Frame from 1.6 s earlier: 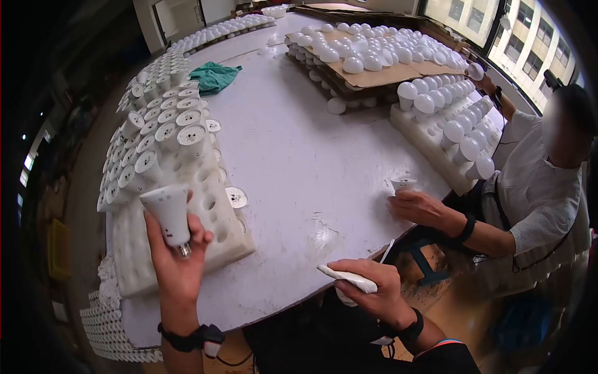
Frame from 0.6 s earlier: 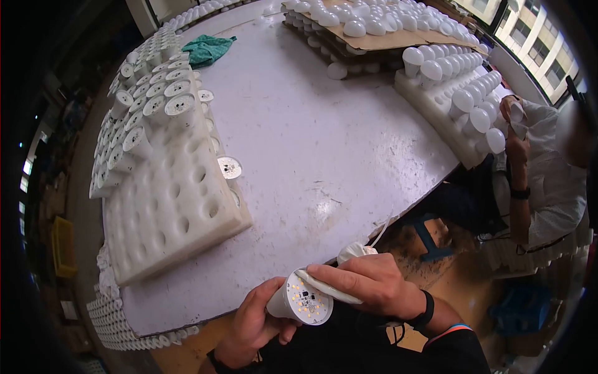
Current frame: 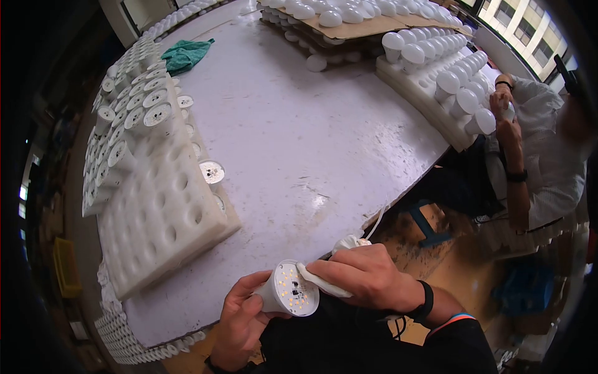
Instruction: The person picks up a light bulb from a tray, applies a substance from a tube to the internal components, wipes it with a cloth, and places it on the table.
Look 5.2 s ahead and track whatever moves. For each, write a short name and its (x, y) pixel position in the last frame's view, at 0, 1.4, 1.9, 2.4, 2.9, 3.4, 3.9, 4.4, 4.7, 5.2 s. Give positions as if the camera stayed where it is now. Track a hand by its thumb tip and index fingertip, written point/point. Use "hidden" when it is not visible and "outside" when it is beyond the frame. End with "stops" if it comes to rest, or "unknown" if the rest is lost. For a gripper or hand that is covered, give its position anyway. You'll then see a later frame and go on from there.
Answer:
white glue piping bag: (329, 282) (375, 244) (381, 234) (361, 247) (353, 252) (336, 263) (323, 282) (323, 282) (327, 280) (332, 281)
white LED bulb body: (288, 290) (326, 169) (369, 140) (369, 140) (369, 140) (369, 140) (369, 140) (369, 140) hidden hidden
white LED bulb body: (121, 157) (121, 157) (121, 157) (117, 158) (118, 168) (276, 283) (295, 290) (292, 294) (290, 290) (287, 286)
left hand: (255, 296)/(268, 273) (315, 175)/(317, 172) (324, 173)/(328, 158) (124, 168)/(124, 163) (112, 170)/(127, 160) (236, 284)/(280, 274) (256, 281)/(291, 279) (256, 280)/(288, 279) (259, 291)/(275, 272) (266, 307)/(255, 270)
right hand: (324, 280)/(317, 265) (363, 243)/(362, 227) (371, 226)/(370, 213) (349, 240)/(347, 227) (336, 253)/(334, 232) (323, 265)/(315, 244) (322, 280)/(302, 261) (323, 282)/(303, 263) (326, 280)/(310, 261) (324, 280)/(320, 267)

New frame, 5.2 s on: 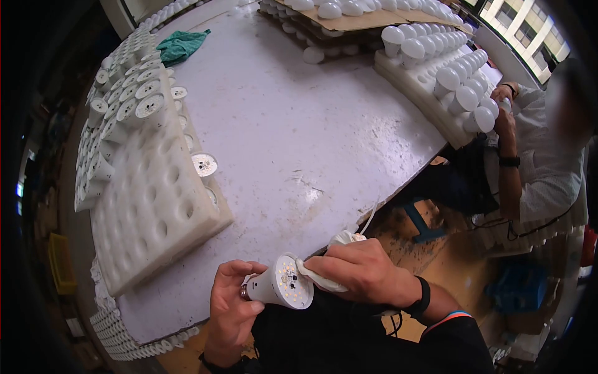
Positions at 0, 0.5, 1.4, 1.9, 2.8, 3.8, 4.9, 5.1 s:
white glue piping bag: (327, 279) (338, 281) (367, 228) (359, 232) (340, 252) (317, 280) (332, 281) (339, 273)
white LED bulb body: (280, 284) (286, 285) (336, 121) (334, 112) (334, 112) (334, 112) hidden hidden
white LED bulb body: (151, 109) (151, 109) (151, 109) (151, 109) (172, 199) (274, 295) (289, 276) (297, 267)
left hand: (259, 305)/(247, 266) (264, 306)/(237, 261) (328, 143)/(322, 129) (142, 126)/(142, 121) (147, 194)/(190, 195) (245, 273)/(277, 274) (260, 300)/(244, 291) (264, 290)/(246, 279)
right hand: (319, 278)/(314, 264) (319, 287)/(327, 274) (357, 224)/(354, 211) (344, 228)/(339, 214) (319, 254)/(314, 232) (317, 275)/(294, 256) (314, 282)/(319, 270) (317, 281)/(324, 268)

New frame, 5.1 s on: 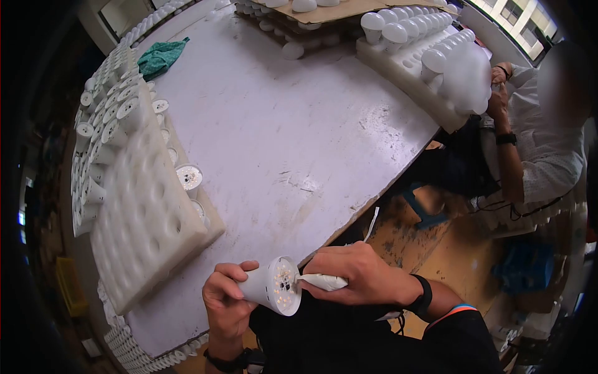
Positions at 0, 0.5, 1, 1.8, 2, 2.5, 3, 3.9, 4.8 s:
white glue piping bag: (327, 281) (367, 244) (363, 236) (319, 257) (326, 264) (322, 279) (312, 286) (317, 285) (325, 288)
white LED bulb body: (272, 286) (334, 152) (307, 98) (307, 98) (307, 98) (307, 98) (307, 98) (307, 98) hidden
white LED bulb body: (93, 192) (93, 192) (93, 192) (89, 192) (86, 188) (211, 274) (272, 298) (272, 296) (273, 292)
left hand: (255, 302)/(235, 293) (304, 161)/(306, 156) (306, 196)/(312, 183) (100, 196)/(95, 191) (97, 189)/(94, 187) (179, 277)/(220, 268) (240, 280)/(273, 285) (240, 295)/(257, 275) (256, 311)/(245, 306)
right hand: (305, 291)/(312, 277) (350, 253)/(343, 232) (341, 240)/(339, 219) (302, 259)/(293, 238) (305, 265)/(298, 242) (309, 277)/(295, 257) (313, 281)/(288, 265) (313, 282)/(301, 267) (311, 294)/(319, 279)

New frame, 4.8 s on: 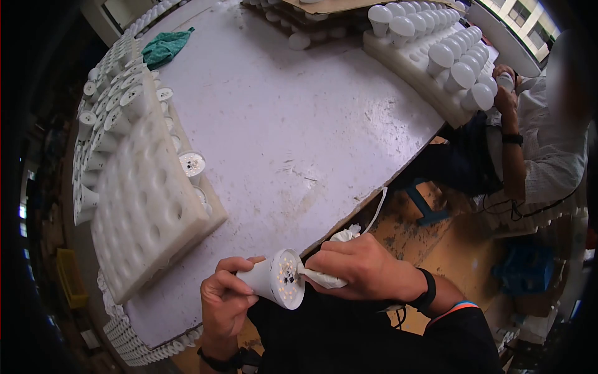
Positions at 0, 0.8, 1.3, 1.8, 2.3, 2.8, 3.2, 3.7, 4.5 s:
white glue piping bag: (327, 278) (395, 237) (390, 221) (334, 236) (327, 252) (318, 262) (308, 277) (302, 277) (313, 273)
white LED bulb body: (275, 280) (364, 128) (257, 119) stops
white LED bulb body: (88, 198) (88, 198) (88, 198) (88, 198) (84, 197) (151, 250) (270, 283) (272, 288) (269, 278)
left hand: (256, 300)/(245, 294) (319, 139)/(321, 139) (346, 159)/(344, 144) (90, 232)/(91, 223) (89, 196)/(86, 195) (126, 258)/(162, 239) (227, 269)/(263, 273) (233, 268)/(267, 277) (241, 294)/(246, 268)
right hand: (313, 283)/(322, 267) (376, 244)/(376, 217) (381, 215)/(379, 197) (325, 225)/(318, 213) (316, 245)/(306, 231) (300, 260)/(290, 241) (308, 270)/(284, 250) (307, 275)/(281, 256) (311, 271)/(304, 260)

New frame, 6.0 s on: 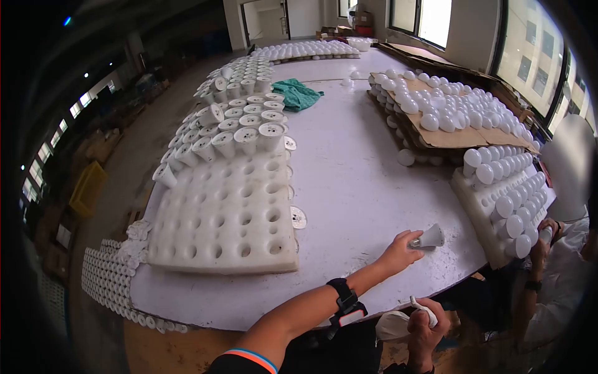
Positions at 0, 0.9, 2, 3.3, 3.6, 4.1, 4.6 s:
white glue piping bag: (417, 316) (379, 318) (360, 332) (360, 333) (363, 335) (384, 327) (428, 313)
white LED bulb body: (430, 237) (402, 218) (402, 218) (402, 218) (402, 218) hidden hidden
white LED bulb body: (164, 176) (164, 173) (323, 332) (324, 323) (325, 324) (336, 310) (404, 241)
left hand: (420, 250)/(420, 232) (174, 176)/(170, 173) (303, 308)/(325, 321) (296, 320)/(310, 312) (299, 329)/(305, 321) (317, 316)/(319, 301) (405, 241)/(406, 239)
right hand: (421, 310)/(417, 302) (372, 311)/(375, 298) (356, 332)/(357, 313) (357, 332)/(362, 322) (354, 334)/(363, 327) (369, 328)/(373, 322) (425, 307)/(414, 305)

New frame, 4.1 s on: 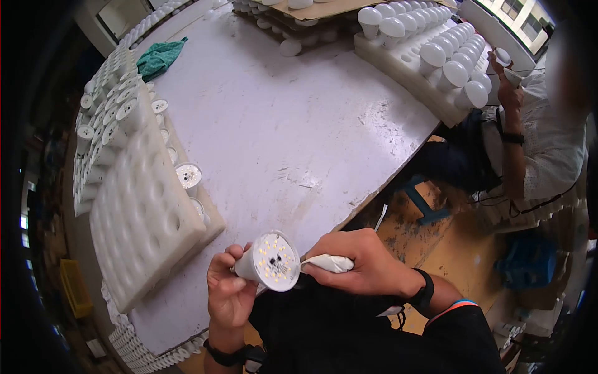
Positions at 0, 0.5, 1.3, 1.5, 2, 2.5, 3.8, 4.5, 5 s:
white glue piping bag: (331, 264) (385, 218) (369, 212) (336, 215) (328, 195) (339, 213) (340, 172) (310, 160) (314, 166)
white LED bulb body: (268, 262) (332, 132) (312, 118) stops
left hand: (246, 283)/(234, 266) (321, 134)/(323, 130) (376, 242)/(362, 217) (341, 233)/(329, 211) (240, 266)/(238, 225) (92, 234)/(103, 199) (120, 277)/(95, 247) (91, 128)/(98, 117) (68, 131)/(81, 124)
right hand: (310, 273)/(311, 263) (374, 214)/(359, 216) (392, 149)/(358, 149) (351, 210)/(310, 179) (325, 215)/(312, 187) (359, 198)/(336, 194) (325, 156)/(314, 150) (295, 170)/(285, 159) (292, 176)/(288, 167)

